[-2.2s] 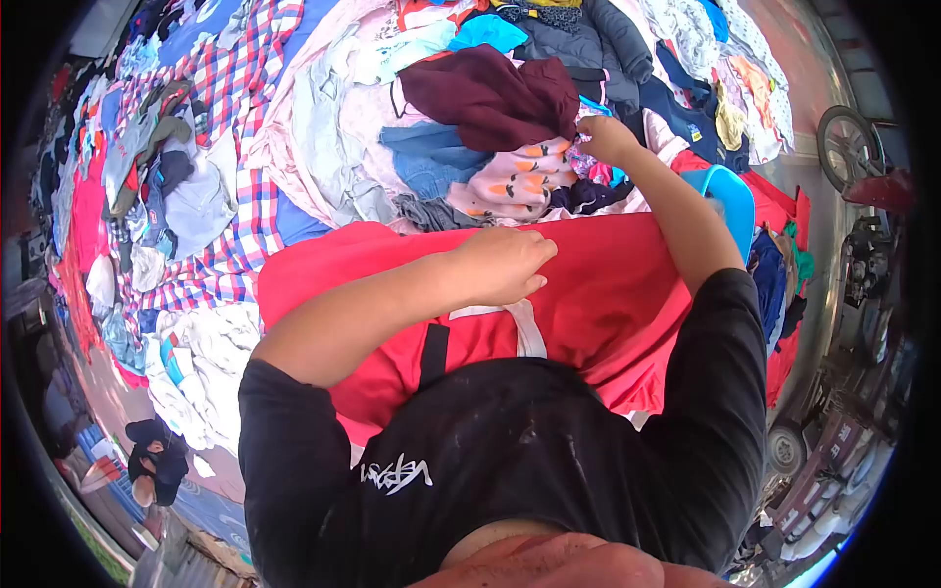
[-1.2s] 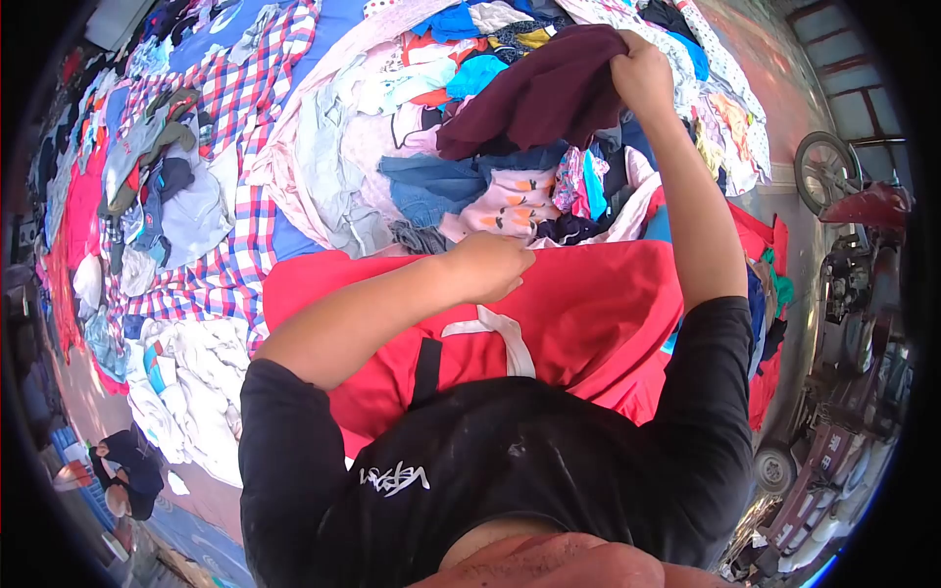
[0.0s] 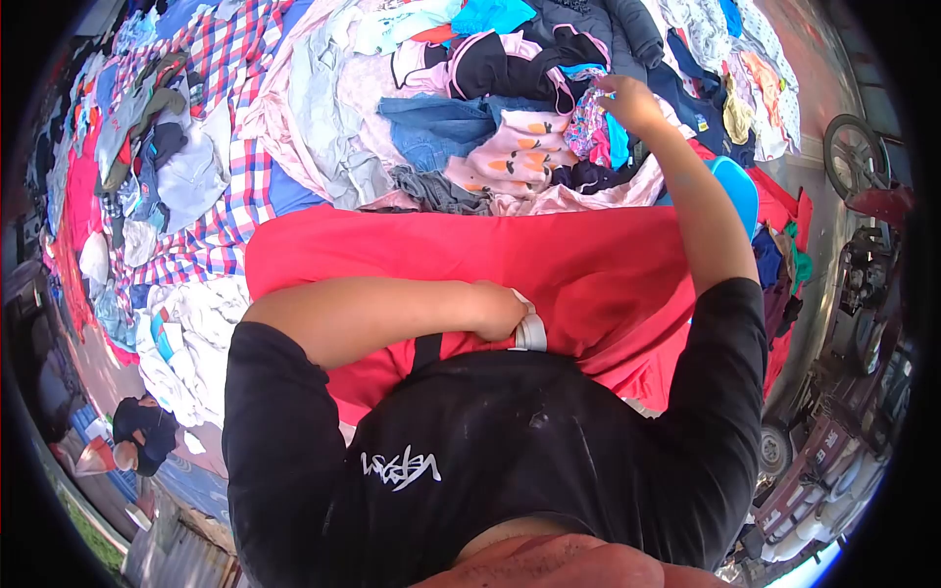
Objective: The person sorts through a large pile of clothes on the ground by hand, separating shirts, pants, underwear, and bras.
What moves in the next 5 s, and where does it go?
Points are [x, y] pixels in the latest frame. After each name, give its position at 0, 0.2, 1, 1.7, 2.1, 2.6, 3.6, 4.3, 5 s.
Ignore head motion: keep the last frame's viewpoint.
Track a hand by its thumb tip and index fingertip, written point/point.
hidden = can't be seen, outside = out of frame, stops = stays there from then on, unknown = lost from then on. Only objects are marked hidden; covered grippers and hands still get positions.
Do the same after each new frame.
pink carrot-print garment: [515, 154] [515, 154] [491, 161] [160, 441] [557, 197] [843, 232] [781, 269] stops
gray denim shorts: [438, 191] [438, 191] [438, 191] [438, 191] [438, 191] [438, 191] [424, 168] [591, 52] [517, 132]
left hand: [506, 326]/[519, 311] [505, 305]/[509, 296] [499, 281]/[504, 264] [482, 56]/[450, 22] [526, 127]/[526, 114] [491, 260]/[482, 203] [493, 320]/[507, 301] [508, 172]/[483, 87] [466, 82]/[497, 75]
right hand: [600, 98]/[600, 83] [510, 128]/[509, 114] [519, 137]/[519, 120] unknown

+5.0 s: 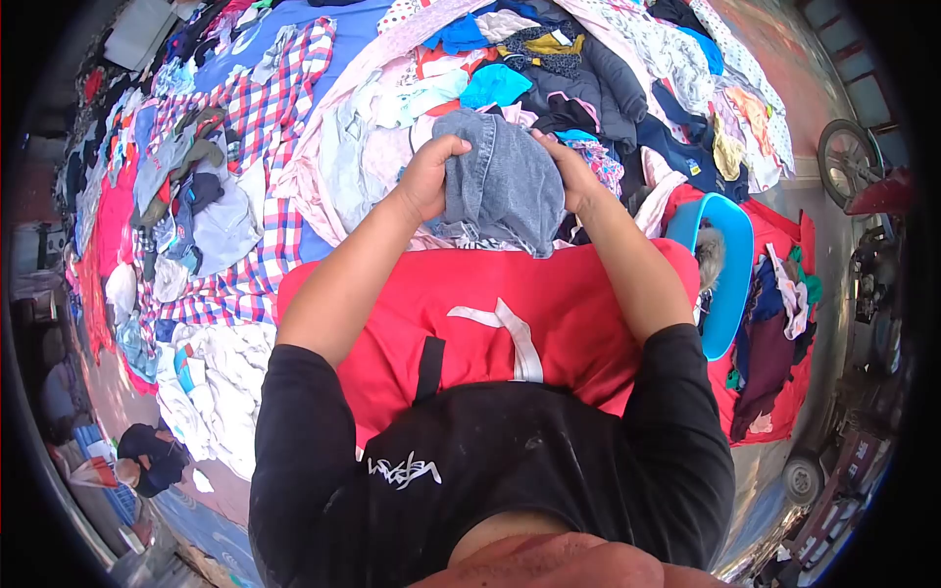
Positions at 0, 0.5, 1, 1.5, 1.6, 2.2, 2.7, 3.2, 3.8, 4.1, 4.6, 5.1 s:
gray denim shorts: [500, 184] [532, 176] [514, 289] hidden hidden hidden hidden hidden hidden hidden hidden hidden
blue jeans: [506, 186] [506, 186] [506, 186] [506, 186] [506, 186] [502, 145] [544, 76] [525, 133] [517, 156] [525, 163] [508, 156] [548, 200]
left hand: [462, 149]/[487, 142] [501, 184]/[504, 185] [486, 284]/[490, 267] unknown
right hand: [535, 129]/[509, 142] [541, 151]/[529, 133] [511, 257]/[526, 245] unknown

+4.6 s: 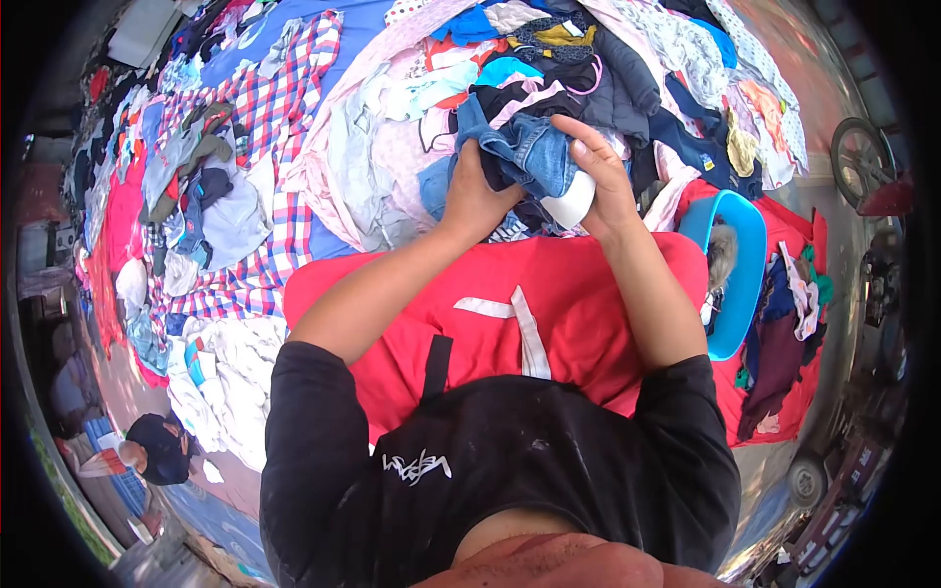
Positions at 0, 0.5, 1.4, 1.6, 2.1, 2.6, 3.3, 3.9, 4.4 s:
blue jeans: [518, 154] [557, 202] [499, 162] [521, 172] [514, 156] [418, 124] [519, 117] [490, 161] [478, 169]
left hand: [525, 190]/[487, 137] [507, 170]/[473, 133] [438, 120]/[416, 113] [520, 209]/[494, 179] [459, 119]/[477, 121] [293, 102]/[338, 67] [407, 117]/[410, 100] [463, 152]/[459, 139] [480, 164]/[481, 144]
right hand: [575, 146]/[555, 120] [653, 153]/[567, 122] [548, 165]/[535, 151] [561, 150]/[545, 140] [625, 107]/[610, 112] [506, 206]/[500, 169] [607, 116]/[618, 96] [519, 176]/[551, 130] [487, 237]/[502, 207]

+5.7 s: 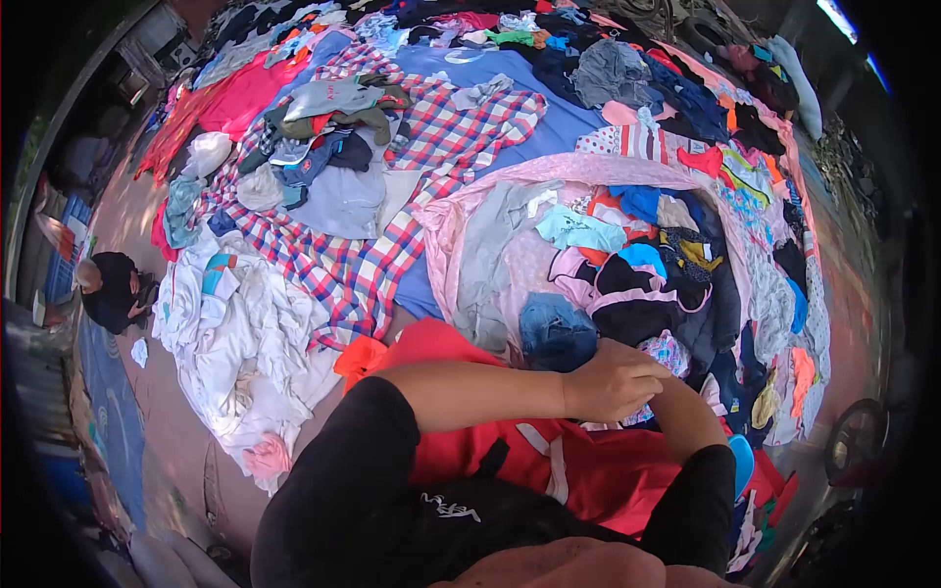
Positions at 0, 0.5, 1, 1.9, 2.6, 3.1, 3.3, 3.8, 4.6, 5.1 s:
blue jeans: [559, 331] [463, 70] stops
light blue denim shorts: hidden [561, 314] [557, 327] [600, 342] [655, 372] [650, 358] [603, 401] [717, 227] hidden hidden
left hand: [644, 403]/[658, 390] [638, 393]/[653, 390] [641, 417]/[656, 408] [587, 383]/[600, 361] [632, 303]/[632, 298] [606, 302]/[598, 278] [611, 370]/[620, 345] [630, 389]/[644, 372] [615, 404]/[631, 387] [590, 423]/[608, 400]
right hand: [589, 364]/[597, 357] [628, 169]/[624, 159] [572, 352]/[579, 342] [600, 346]/[601, 340] [690, 376]/[679, 354] [674, 360]/[675, 352] [590, 410]/[589, 395] [731, 248]/[734, 238] [586, 362]/[585, 360] [636, 337]/[651, 344]

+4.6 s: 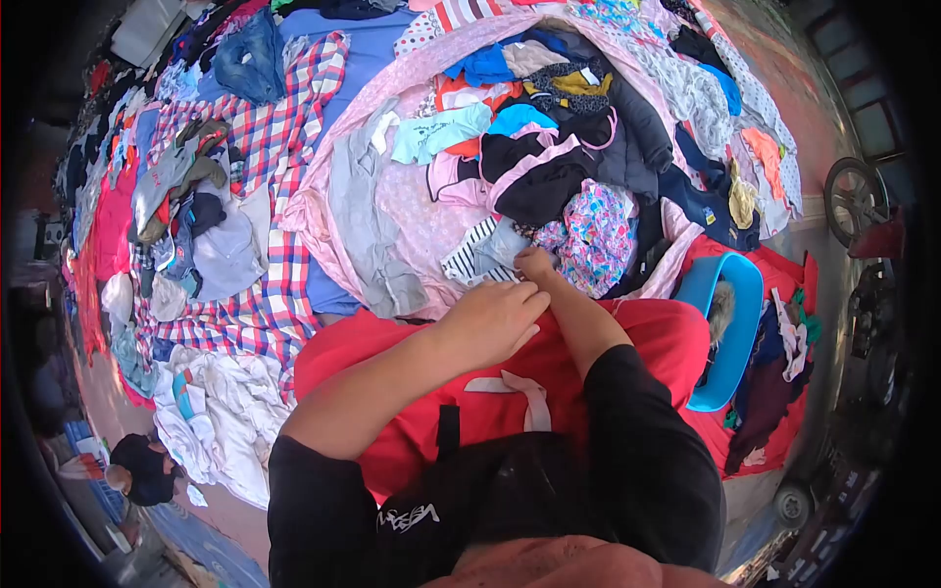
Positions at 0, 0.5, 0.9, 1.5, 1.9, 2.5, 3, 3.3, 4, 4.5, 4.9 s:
multicolored patterned swimsuit: [594, 235] [594, 235] [592, 232] [529, 269] [524, 246] [498, 217] [484, 189] [500, 267] hidden hidden hidden
navy garment with white stripes: [547, 288] [547, 288] [547, 288] [547, 288] [547, 288] [547, 288] [547, 288] [547, 288] [547, 288] [579, 286] [562, 261]
left hand: [530, 332]/[541, 303] [519, 360]/[529, 322] [516, 357]/[529, 321] [486, 274]/[473, 248] [491, 280]/[479, 244] [478, 249]/[455, 208] [457, 217]/[443, 181] [488, 291]/[480, 273] [512, 333]/[521, 303] [516, 352]/[525, 324] [501, 309]/[498, 282]
right hand: [515, 261]/[514, 259] [553, 207]/[575, 205] [562, 253]/[567, 256] [565, 224]/[567, 219] [553, 266]/[570, 249] [515, 155]/[499, 151] [660, 30]/outside [497, 302]/[502, 224] [677, 53]/[673, 45] [585, 278]/[588, 271] [566, 215]/[566, 206]

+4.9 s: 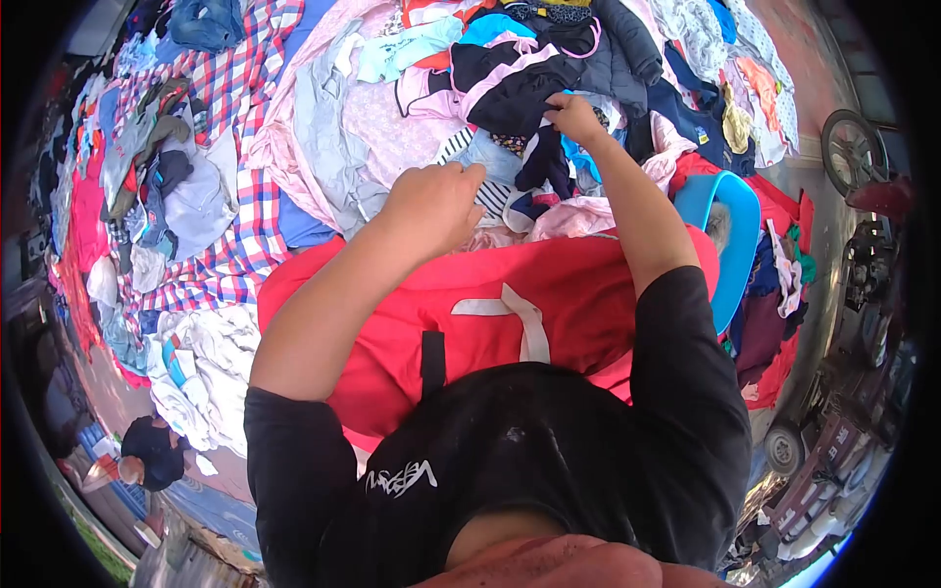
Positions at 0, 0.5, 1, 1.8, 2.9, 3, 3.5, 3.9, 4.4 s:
navy garment with white stripes: [544, 162] [477, 133] [598, 185] [482, 194] [409, 133] [140, 55] hidden hidden hidden
turquoise garment: [582, 162] [582, 162] [582, 162] [582, 162] [582, 162] [582, 162] [582, 162] [582, 132] [557, 39]
left hand: [475, 212]/[470, 182] [452, 123]/[433, 48] [534, 174]/[535, 149] [448, 87]/[475, 67] [512, 267]/[515, 239] [511, 272]/[516, 238] [467, 206]/[461, 182] [479, 200]/[474, 170] [473, 155]/[451, 111]
right hand: [547, 119]/[547, 111] [619, 131]/[611, 107] [634, 100]/[623, 81] [557, 137]/[528, 96] [469, 67]/[472, 61] outside [550, 167]/[553, 165] [552, 158]/[559, 154] outside

